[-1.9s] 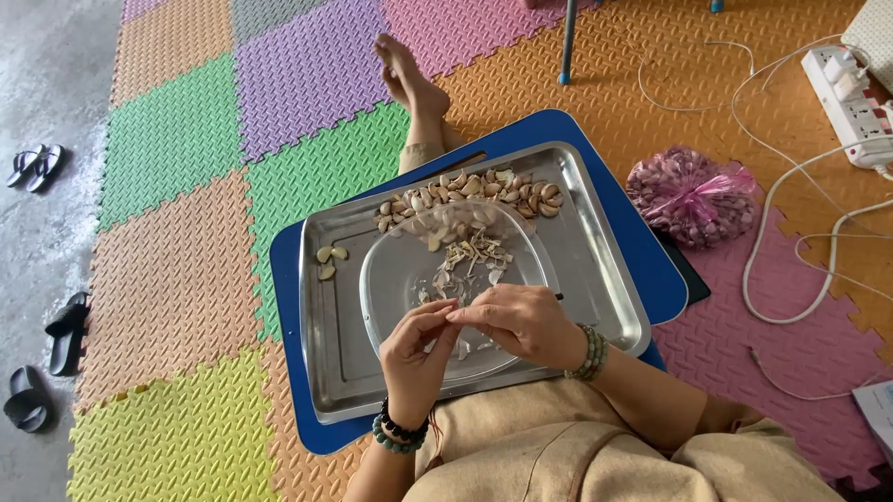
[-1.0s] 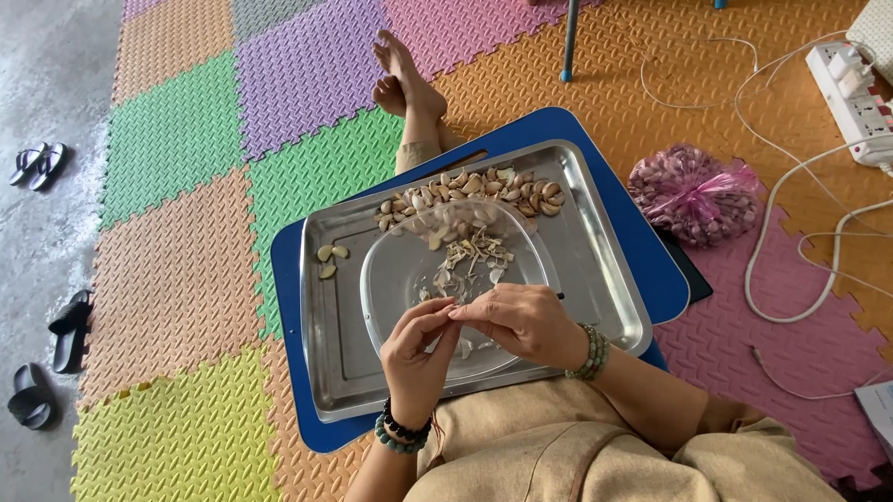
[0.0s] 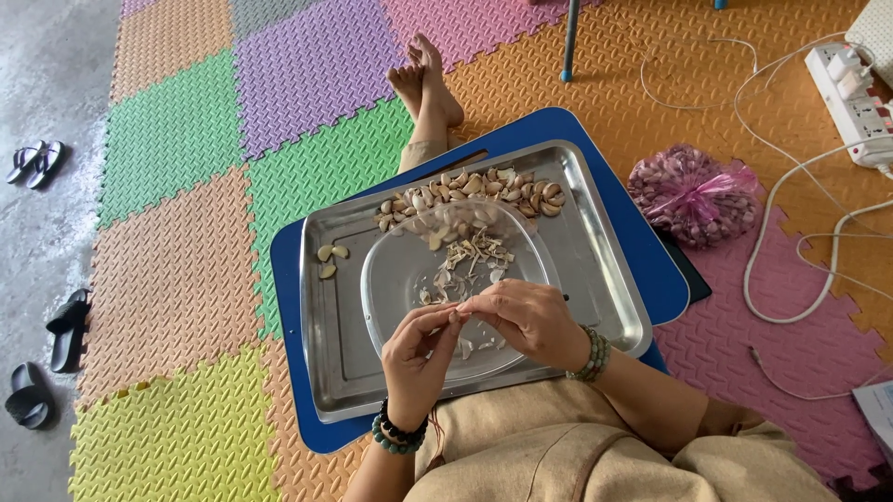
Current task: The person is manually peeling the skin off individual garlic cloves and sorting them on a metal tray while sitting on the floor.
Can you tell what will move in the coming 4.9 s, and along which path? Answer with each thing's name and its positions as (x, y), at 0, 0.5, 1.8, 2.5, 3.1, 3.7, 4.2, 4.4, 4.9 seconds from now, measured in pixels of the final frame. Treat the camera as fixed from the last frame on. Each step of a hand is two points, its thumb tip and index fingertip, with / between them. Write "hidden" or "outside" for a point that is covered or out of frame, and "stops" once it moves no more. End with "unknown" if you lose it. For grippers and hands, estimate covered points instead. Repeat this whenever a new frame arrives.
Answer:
garlic clove: (458, 312) (431, 312) (450, 304) (450, 314) (442, 308) (448, 310) (447, 311) (449, 311) (456, 319)
small black-handled knife: (564, 297) (565, 298) (548, 286) (546, 291) (558, 296) (552, 294) (552, 294) (554, 293) (560, 294)
left hand: (459, 325)/(456, 316) (407, 313)/(415, 305) (453, 308)/(448, 304) (451, 320)/(447, 314) (440, 315)/(434, 310) (448, 320)/(440, 315) (449, 321)/(440, 315) (450, 321)/(443, 314) (453, 323)/(451, 320)

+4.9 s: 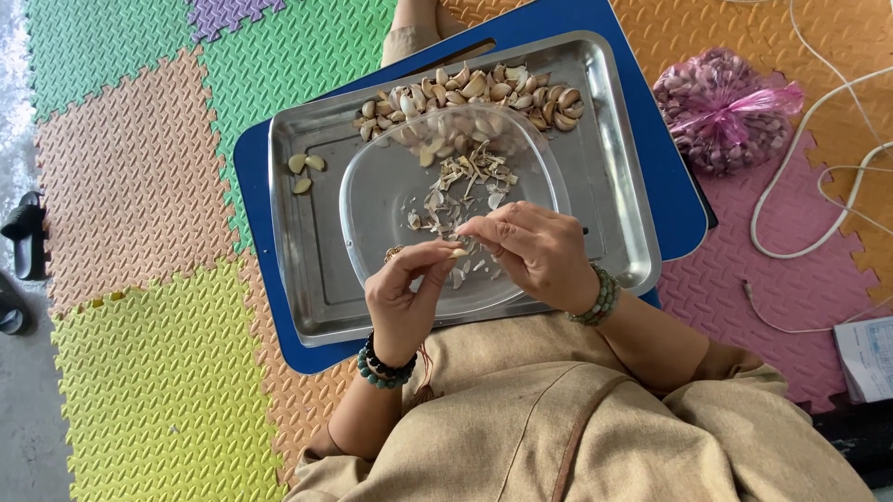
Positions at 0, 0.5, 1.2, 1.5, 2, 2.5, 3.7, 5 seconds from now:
garlic clove: (456, 252) (448, 244) (441, 248) (446, 248) (447, 247) (430, 240) (448, 251) (442, 248)
left hand: (452, 257)/(451, 254) (448, 250)/(439, 242) (450, 254)/(440, 236) (452, 251)/(447, 238) (457, 251)/(449, 238) (437, 241)/(433, 228) (460, 255)/(450, 242) (448, 252)/(435, 242)
right hand: (479, 233)/(463, 227) (471, 244)/(457, 239) (468, 245)/(449, 242) (462, 249)/(445, 244) (465, 250)/(446, 245) (483, 234)/(466, 222) (471, 246)/(450, 248) (471, 246)/(452, 244)

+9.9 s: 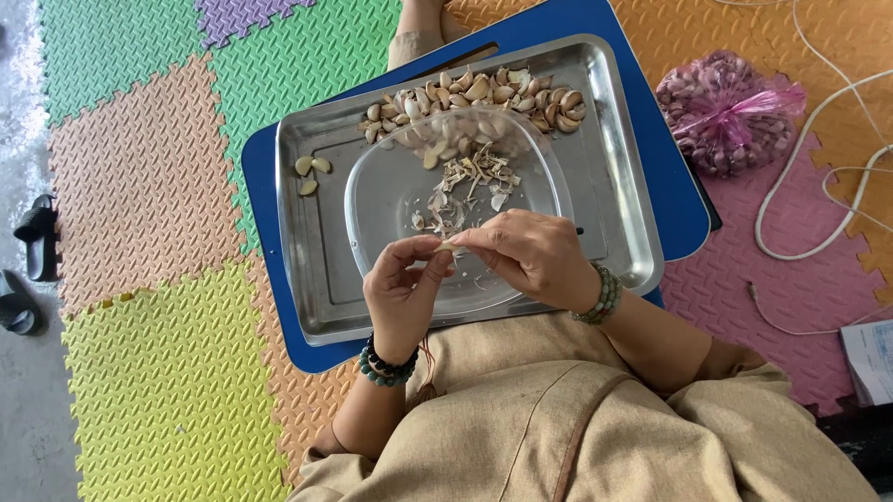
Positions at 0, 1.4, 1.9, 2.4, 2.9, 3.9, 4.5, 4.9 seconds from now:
right hand: (471, 243)/(453, 241) (476, 244)/(458, 239) (478, 238)/(458, 236) (470, 246)/(451, 244) (482, 235)/(466, 231) (467, 252)/(450, 250) (484, 235)/(466, 224) (467, 252)/(450, 247)

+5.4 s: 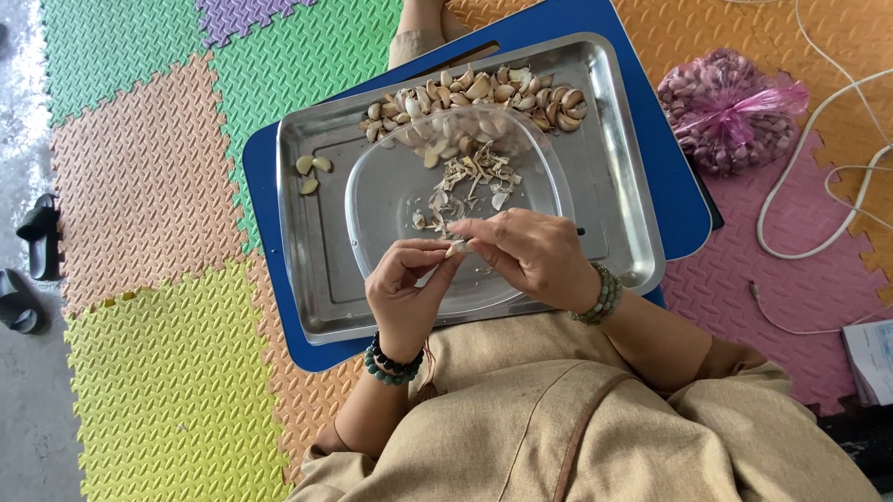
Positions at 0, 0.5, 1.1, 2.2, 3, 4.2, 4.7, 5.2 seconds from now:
garlic clove: (455, 248) (449, 252) (453, 252) (441, 245) (317, 163) hidden (341, 157) (341, 157)
garlic clove: hidden hidden hidden hidden hidden (342, 130) (447, 219) (452, 232)
small black-handled knife: (579, 231) (577, 230) (579, 230) (578, 231) (579, 232) (581, 232) (497, 234) (488, 235)
left hand: (460, 255)/(442, 256) (462, 251)/(444, 257) (464, 257)/(445, 259) (437, 252)/(427, 237) (312, 171)/(304, 155) (337, 137)/(335, 114) (445, 229)/(449, 203) (452, 243)/(449, 224)

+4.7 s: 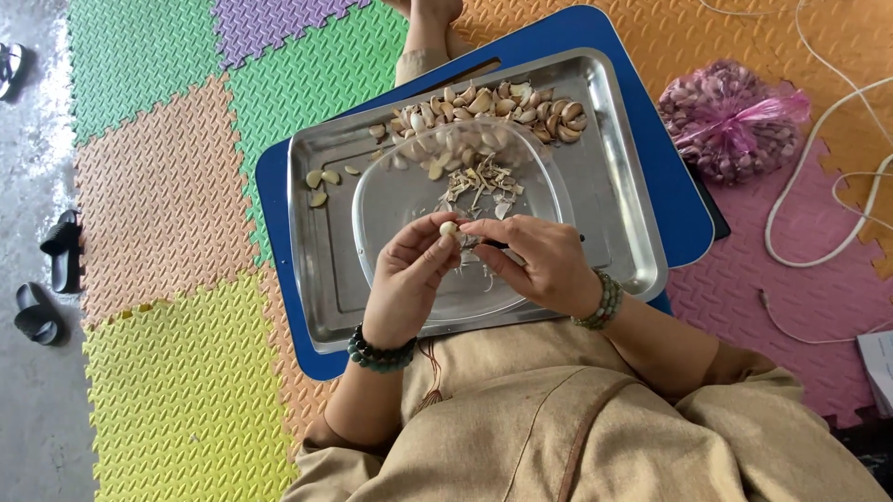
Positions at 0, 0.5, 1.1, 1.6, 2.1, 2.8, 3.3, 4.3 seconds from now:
garlic clove: (449, 229) (455, 241) (454, 247) (447, 246) (453, 245) (461, 245) (462, 259) (458, 254)
small black-handled knife: (497, 243) (489, 244) (575, 239) (578, 241) (491, 246) (578, 237) stops
left hand: (447, 238)/(452, 213) (455, 252)/(452, 234) (465, 253)/(455, 241) (433, 249)/(435, 239) (455, 250)/(447, 237) (466, 256)/(460, 246) (475, 267)/(459, 265) (459, 257)/(456, 243)
right hand: (477, 249)/(466, 228) (477, 249)/(466, 232) (470, 251)/(460, 243) (482, 244)/(468, 239) (476, 250)/(467, 241) (476, 249)/(462, 244) (477, 251)/(459, 246) (478, 251)/(465, 243)

